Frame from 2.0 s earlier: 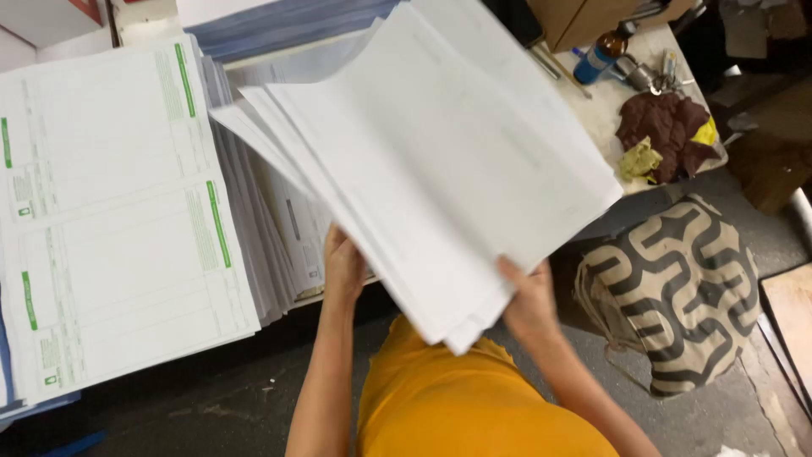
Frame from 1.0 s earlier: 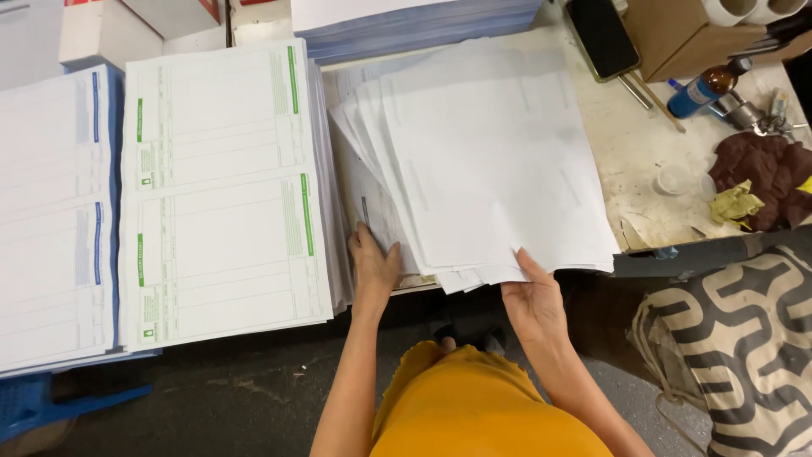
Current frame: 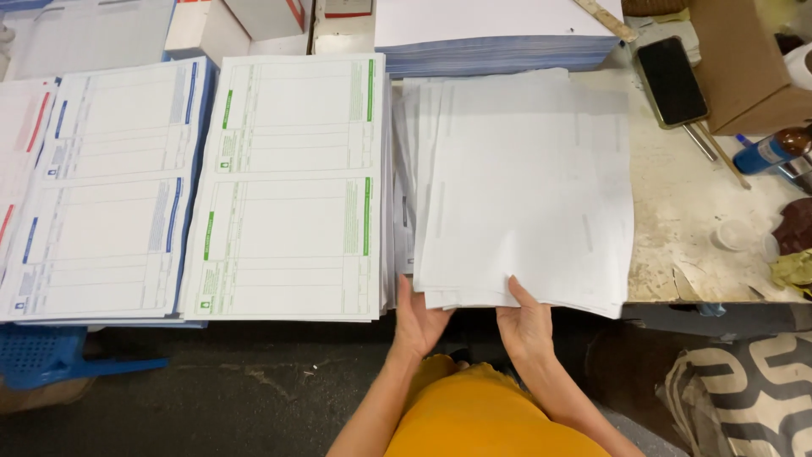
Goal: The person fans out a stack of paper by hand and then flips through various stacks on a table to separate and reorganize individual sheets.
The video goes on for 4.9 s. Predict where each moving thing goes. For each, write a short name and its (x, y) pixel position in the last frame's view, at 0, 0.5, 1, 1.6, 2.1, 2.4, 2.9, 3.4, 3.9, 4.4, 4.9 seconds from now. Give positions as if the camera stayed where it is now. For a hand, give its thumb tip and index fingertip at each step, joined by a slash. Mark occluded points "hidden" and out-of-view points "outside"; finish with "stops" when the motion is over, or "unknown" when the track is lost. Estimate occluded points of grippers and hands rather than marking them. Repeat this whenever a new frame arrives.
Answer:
stack of white paper sheets: (520, 190) (522, 193) (497, 185) (522, 193) (522, 193) (517, 191) (554, 188) (535, 188) (589, 215) (669, 199) (567, 202)
small white plastic cup: (728, 236) (728, 236) (745, 215) (758, 199) (758, 189) stops
left hand: (400, 275)/(438, 264) (485, 322)/(482, 284) (481, 299)/(477, 292) (508, 283)/(481, 275) (505, 282)/(486, 280) (501, 276)/(484, 274) (543, 282)/(551, 282) (510, 314)/(508, 299) (497, 248)/(503, 245) (471, 207)/(474, 214) (454, 188)/(448, 203)
right hand: (515, 276)/(523, 266) (518, 282)/(510, 272) (684, 231)/(702, 201) (727, 217)/(741, 188) (739, 202)/(763, 173) (737, 200)/(757, 172) (603, 287)/(572, 274) (567, 265)/(560, 257) (689, 279)/(664, 274) outside/(807, 235) (673, 177)/(667, 172)

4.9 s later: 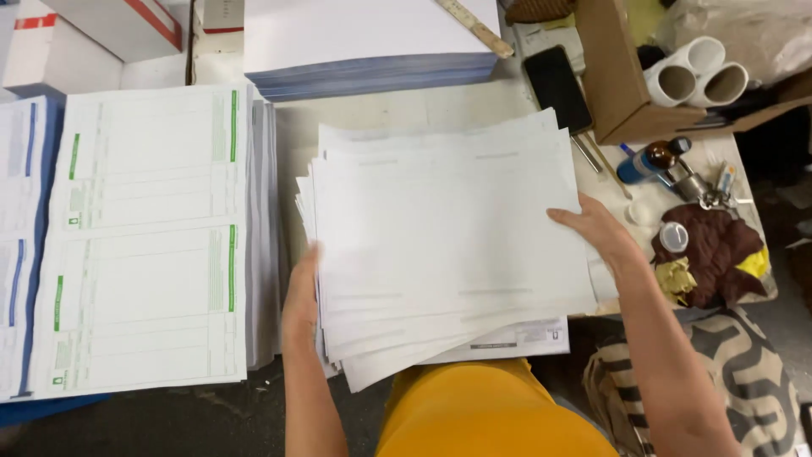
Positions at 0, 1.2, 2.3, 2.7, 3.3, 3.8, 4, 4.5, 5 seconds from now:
stack of white paper sheets: (444, 241) (476, 183) (474, 239) (479, 207) (435, 247) (463, 240) (450, 245) (476, 171) (471, 201)
left hand: (317, 239)/(327, 244) (291, 250)/(253, 226) (310, 283)/(290, 265) (321, 266)/(308, 242) (376, 243)/(351, 202) (372, 262)/(349, 229) (361, 261)/(351, 253) (297, 284)/(293, 275) (316, 257)/(279, 226)
right hand: (548, 213)/(550, 202) (626, 200)/(661, 149) (611, 228)/(626, 196) (597, 221)/(604, 202) (549, 272)/(503, 261) (541, 239)/(562, 207) (535, 237)/(549, 221) (655, 228)/(647, 224) (610, 217)/(641, 174)

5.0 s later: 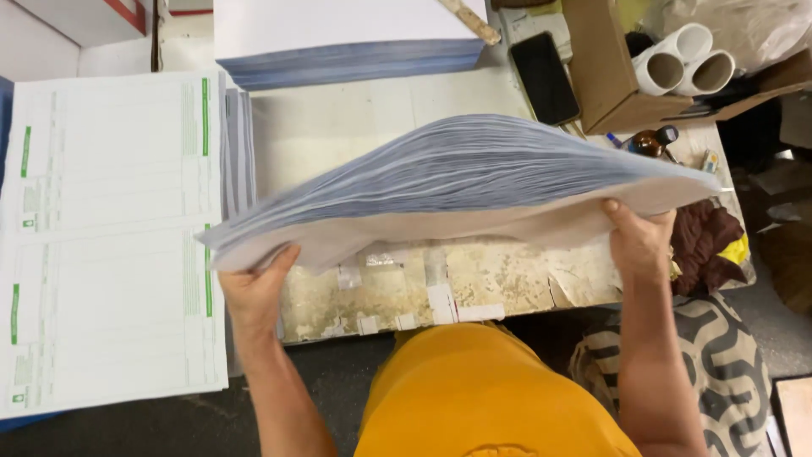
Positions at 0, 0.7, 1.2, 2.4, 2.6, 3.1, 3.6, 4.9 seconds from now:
stack of white paper sheets: (463, 188) (433, 211) (432, 216) (432, 215) (423, 221) (422, 203) (452, 201) (408, 62)
left hand: (300, 249)/(260, 216) (326, 205)/(317, 209) (325, 204)/(318, 208) (328, 225)/(326, 210) (322, 245)/(320, 237) (323, 275)/(329, 262) (391, 254)/(356, 230) (299, 129)/(292, 132)
right hand: (602, 202)/(633, 159) (539, 167)/(545, 151) outside (438, 178)/(414, 102) (421, 179)/(419, 168) (412, 152)/(406, 127) (414, 151)/(395, 121) (562, 28)/(577, 10)

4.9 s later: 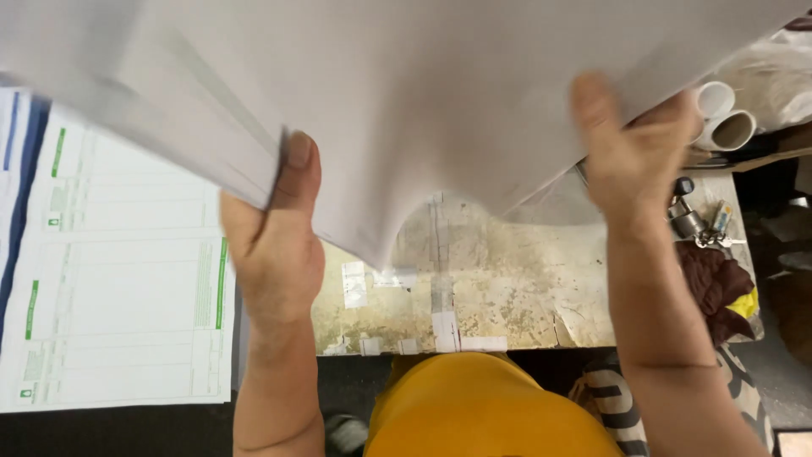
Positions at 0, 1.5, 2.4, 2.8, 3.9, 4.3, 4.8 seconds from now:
stack of white paper sheets: (431, 102) (411, 239) (407, 238) (401, 234) (402, 231) (402, 265) (419, 255)
left hand: (319, 157)/(312, 159) (348, 226)/(342, 212) (349, 218)/(339, 209) (347, 219)/(340, 208) (331, 202)/(324, 193) (338, 207)/(338, 188) (372, 232)/(358, 205)
right hand: (587, 82)/(604, 64) (490, 183)/(494, 168) (520, 54)/(523, 49) (569, 131)/(565, 130) (458, 184)/(472, 164) (437, 239)/(413, 216) (451, 220)/(464, 185)

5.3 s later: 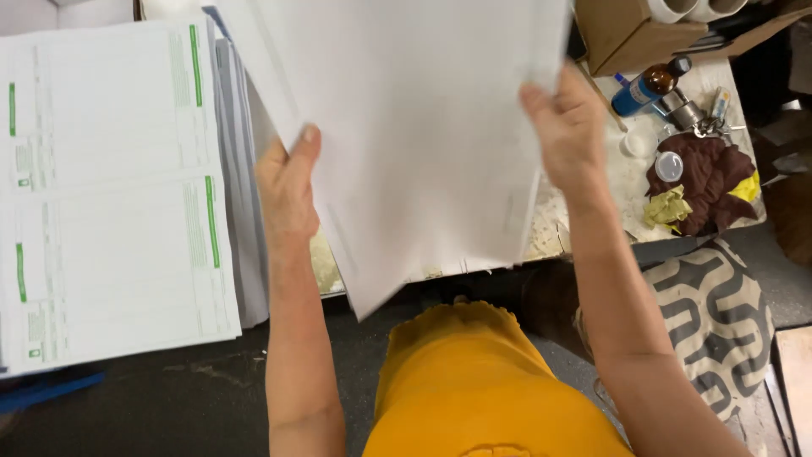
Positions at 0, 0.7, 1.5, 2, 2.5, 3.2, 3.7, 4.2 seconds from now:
stack of white paper sheets: (412, 127) (467, 58) (405, 129) (415, 178) (441, 197) (459, 111) (471, 145) (465, 139)
left hand: (311, 130)/(322, 137) (328, 116)/(324, 109) (392, 208)/(388, 208) (395, 236)/(406, 230) (295, 249)/(322, 246) (290, 227)/(276, 211) (296, 199)/(277, 188) (302, 192)/(300, 186)
right hand: (526, 88)/(516, 70) (594, 68)/(625, 44) (426, 55)/(421, 31) (588, 132)/(562, 146) (552, 170)/(550, 138) (634, 130)/(653, 103) (609, 129)/(630, 95) (593, 139)/(600, 115)

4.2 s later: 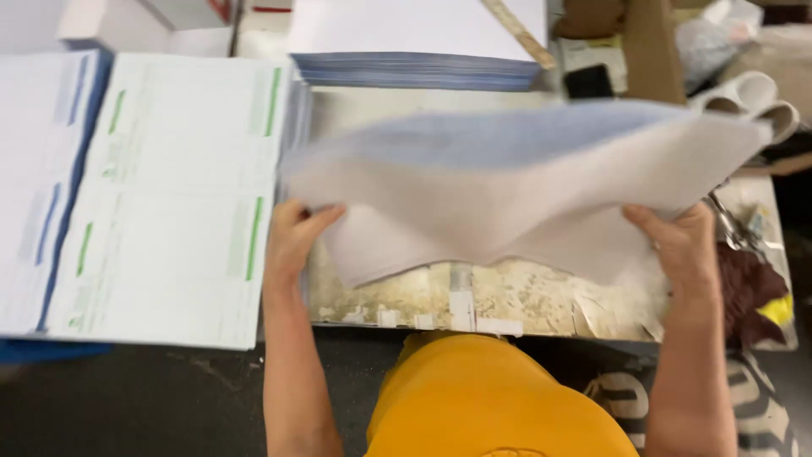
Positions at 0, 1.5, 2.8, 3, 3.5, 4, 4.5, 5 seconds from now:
stack of white paper sheets: (501, 188) (465, 222) (495, 184) (502, 187) (480, 195) (442, 239) (471, 230) (498, 146)
left hand: (340, 212)/(338, 205) (357, 217)/(353, 219) (337, 189)/(311, 161) (329, 187)/(312, 168) (365, 176)/(351, 160) (369, 181)/(357, 167) (377, 229)/(361, 204) (307, 219)/(314, 221)
right hand: (627, 208)/(637, 186) (583, 206)/(581, 202) (648, 190)/(661, 181) (665, 202)/(675, 177) (583, 196)/(593, 186) (538, 279)/(488, 262) (561, 214)/(579, 190) (666, 206)/(663, 207)

